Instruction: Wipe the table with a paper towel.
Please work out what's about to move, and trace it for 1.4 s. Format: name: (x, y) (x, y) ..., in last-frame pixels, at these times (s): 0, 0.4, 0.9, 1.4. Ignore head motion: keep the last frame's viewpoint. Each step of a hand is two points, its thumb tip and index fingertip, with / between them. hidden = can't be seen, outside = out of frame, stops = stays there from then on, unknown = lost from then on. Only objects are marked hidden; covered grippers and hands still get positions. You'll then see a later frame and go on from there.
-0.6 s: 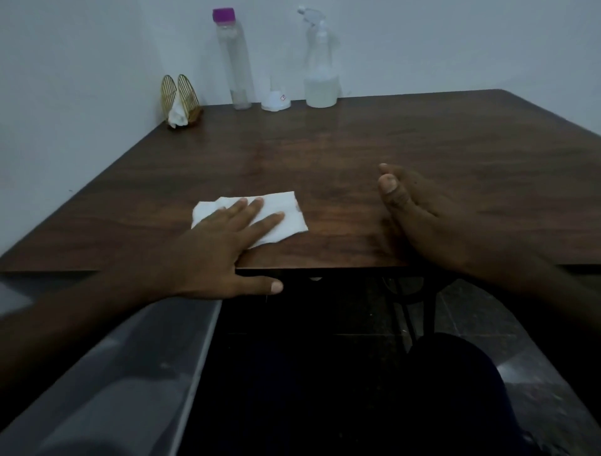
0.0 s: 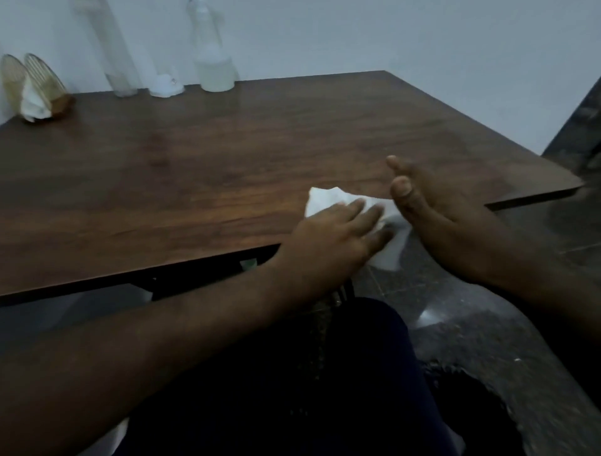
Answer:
white paper towel: (362, 221) (384, 276) (479, 335) (502, 393)
left hand: (363, 240)/(378, 227) (390, 239)/(398, 256) (451, 321)/(456, 322) (482, 375)/(472, 362)
right hand: (398, 174)/(383, 152) (416, 319)/(419, 220) (521, 316)/(499, 315) (534, 402)/(527, 398)

